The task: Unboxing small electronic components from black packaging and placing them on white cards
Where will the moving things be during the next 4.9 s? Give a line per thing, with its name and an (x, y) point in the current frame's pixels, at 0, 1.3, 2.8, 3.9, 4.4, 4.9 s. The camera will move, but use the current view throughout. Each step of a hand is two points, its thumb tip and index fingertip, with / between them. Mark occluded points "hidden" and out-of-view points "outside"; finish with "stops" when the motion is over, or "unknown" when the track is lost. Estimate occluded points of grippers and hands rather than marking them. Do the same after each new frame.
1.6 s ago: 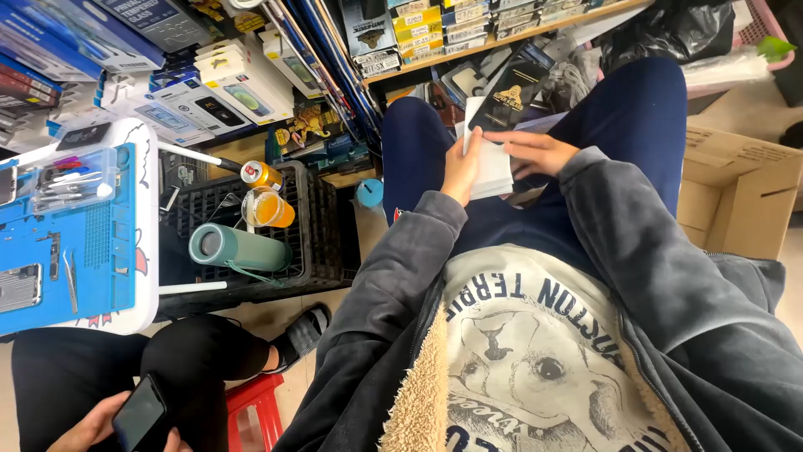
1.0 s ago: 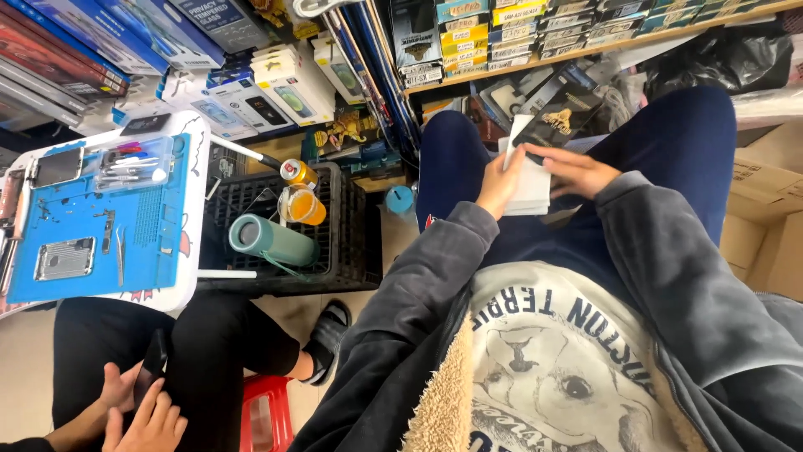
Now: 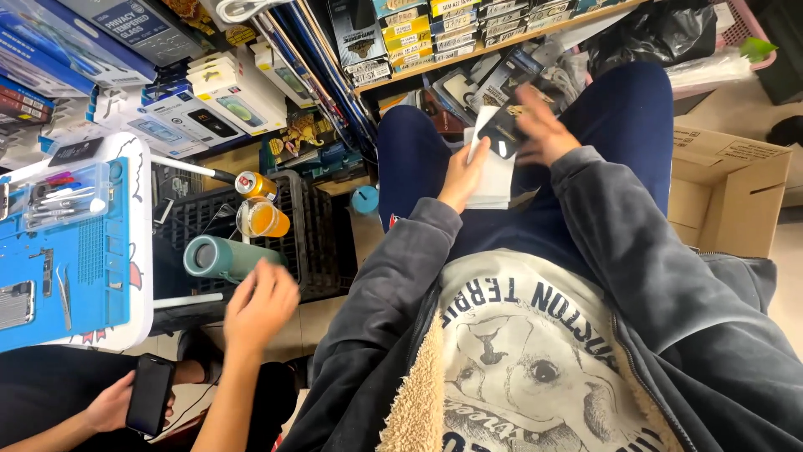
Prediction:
black screen protector with gold logo: (516, 119) (516, 120) (501, 99) (518, 111) (512, 120) (515, 119)
left hand: (486, 141)/(495, 145) (488, 136)/(493, 145) (475, 133)/(479, 138) (488, 137)/(489, 141) (482, 139)/(480, 141) (485, 140)/(488, 149)
right hand: (519, 117)/(520, 89) (511, 122)/(508, 99) (498, 139)/(485, 139) (494, 146)/(483, 124) (491, 146)/(481, 127) (500, 139)/(492, 118)

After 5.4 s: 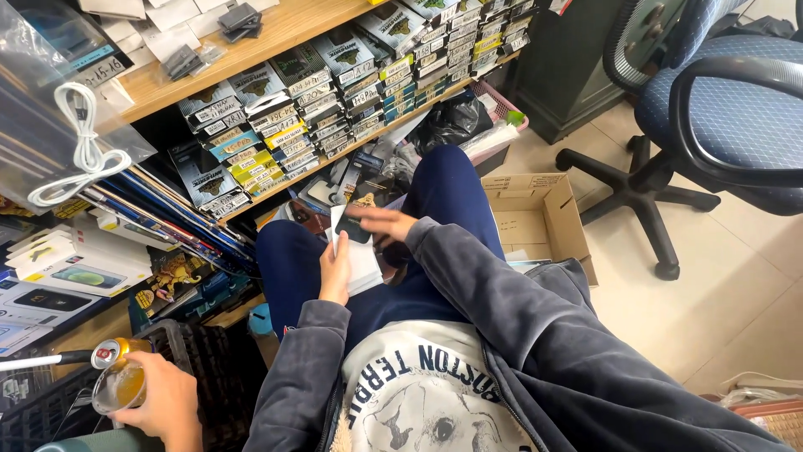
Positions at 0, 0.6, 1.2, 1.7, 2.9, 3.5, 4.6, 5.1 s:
right hand: (357, 221)/(347, 208) (353, 226)/(343, 214) (358, 241)/(347, 234) (362, 219)/(353, 205) (362, 215)/(357, 196) (359, 227)/(346, 212) (356, 236)/(344, 227) (358, 228)/(346, 217)

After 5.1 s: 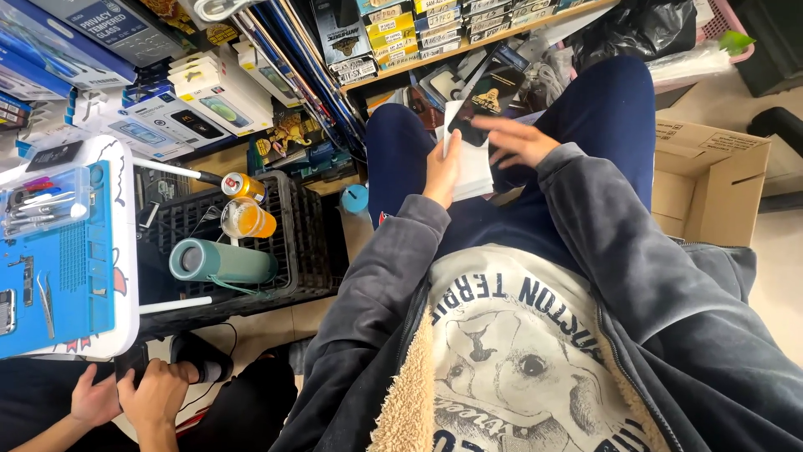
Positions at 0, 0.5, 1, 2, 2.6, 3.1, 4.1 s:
black screen protector with gold logo: (487, 104) (503, 109) (506, 112) (507, 114) (516, 109) (539, 89) (516, 103)
left hand: (460, 131)/(464, 137) (470, 135)/(479, 143) (476, 133)/(479, 138) (479, 134)/(484, 148) (476, 131)/(479, 137) (487, 136)/(484, 139) (485, 134)/(481, 138)
right hand: (489, 134)/(478, 118) (519, 100)/(530, 69) (518, 97)/(533, 67) (525, 99)/(545, 70) (518, 98)/(520, 98) (552, 88)/(550, 86) (524, 94)/(525, 94)

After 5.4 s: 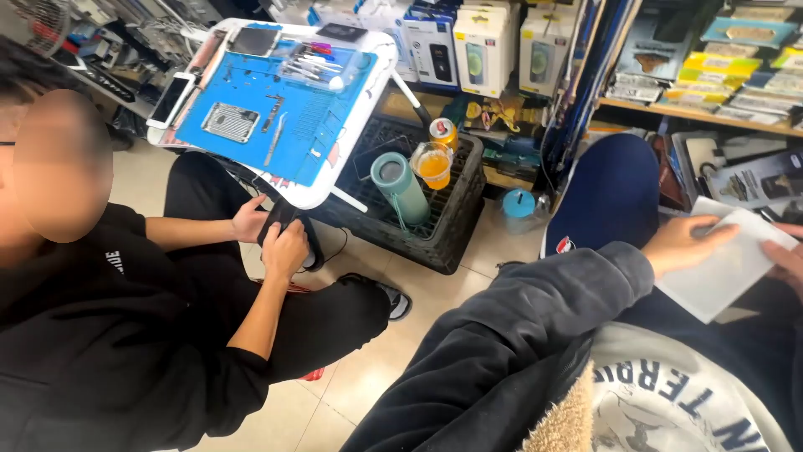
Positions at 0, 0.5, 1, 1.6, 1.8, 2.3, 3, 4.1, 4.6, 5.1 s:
stack of white sleeves: (705, 251) (715, 255) (687, 256) (738, 265) (715, 256) (706, 254) (700, 267) (700, 271) (704, 274) (706, 267)
translucent white sleeve: (725, 265) (746, 258) outside outside outside hidden hidden hidden hidden hidden
black screen protector with gold logo: hidden hidden hidden hidden hidden hidden hidden outside (792, 238) outside
left hand: (738, 226)/(728, 229) (745, 235)/(732, 230) (701, 223)/(729, 234) (775, 243)/(786, 252) (743, 239)/(755, 241) (718, 239)/(740, 224) (743, 239)/(721, 227) (750, 249)/(741, 247) (744, 248)/(742, 253) (747, 235)/(743, 236)

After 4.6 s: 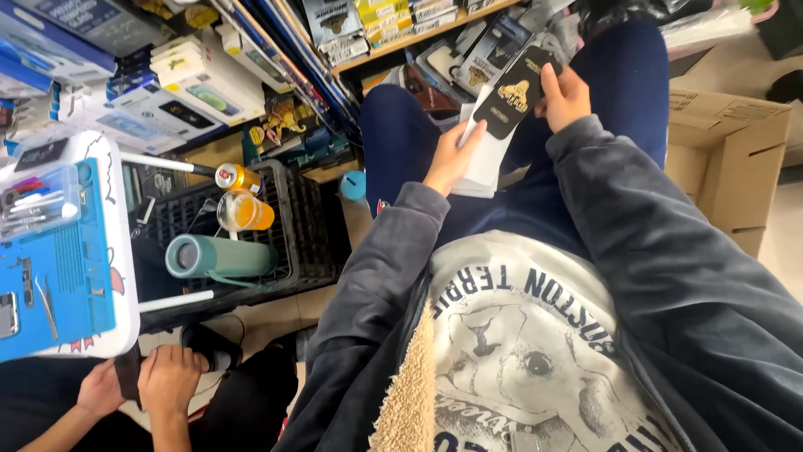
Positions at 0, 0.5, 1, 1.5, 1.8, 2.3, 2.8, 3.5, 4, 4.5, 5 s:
black screen protector with gold logo: (516, 93) (507, 85) (504, 90) (500, 86) (494, 84) (489, 78) (486, 77) (499, 88) (505, 89) (510, 94) (520, 84)
translucent white sleeve: (487, 141) (477, 134) (476, 137) (473, 134) (472, 131) (469, 133) (468, 134) (479, 131) (479, 139) (487, 137) (495, 142)
left hand: (484, 125)/(491, 126) (480, 114)/(483, 114) (481, 118)/(483, 113) (478, 115)/(479, 111) (468, 114)/(475, 116) (472, 113)/(471, 110) (471, 111)/(471, 112) (479, 112)/(480, 110) (479, 115)/(477, 111) (478, 118)/(480, 119) (495, 120)/(494, 122)
right hand: (546, 65)/(537, 77) (488, 109)/(475, 100) (489, 115)/(479, 105) (492, 110)/(483, 95) (493, 117)/(480, 98) (488, 126)/(476, 116) (489, 129)/(480, 122) (501, 96)/(494, 77) (505, 92)/(507, 64) (507, 86)/(514, 57) (524, 82)/(534, 80)

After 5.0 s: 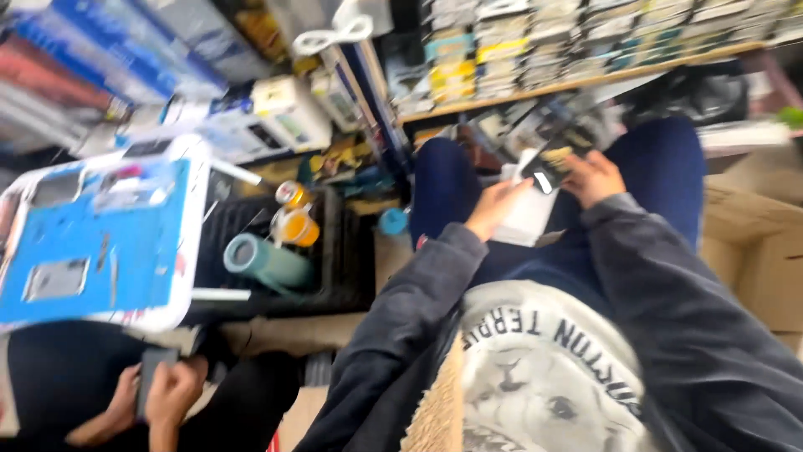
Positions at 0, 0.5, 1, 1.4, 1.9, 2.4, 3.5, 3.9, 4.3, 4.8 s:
stack of white sleeves: (523, 211) (496, 184) (519, 198) (517, 200) (514, 205) (511, 198) stops
black screen protector with gold logo: (557, 157) (578, 149) (601, 130) (569, 136) (552, 160) hidden hidden hidden hidden hidden
translucent white sleeve: (528, 201) (491, 186) (517, 201) (515, 202) (518, 208) (579, 168) (697, 303) (697, 303) (697, 303) hidden
left hand: (530, 183)/(529, 185) (485, 163)/(496, 169) (522, 175)/(526, 178) (525, 175)/(528, 177) (525, 179)/(529, 182) (515, 172)/(523, 180) (518, 181)/(519, 184) (516, 178)/(524, 185) (507, 177)/(521, 181) (504, 188)/(516, 173)
right hand: (561, 156)/(570, 156) (581, 151)/(586, 155) (605, 133)/(610, 127) (576, 141)/(579, 140) (557, 162)/(573, 129) (586, 151)/(596, 134) (748, 228)/(745, 225) (792, 379)/(783, 421) (679, 365)/(654, 379) (579, 110)/(566, 117)

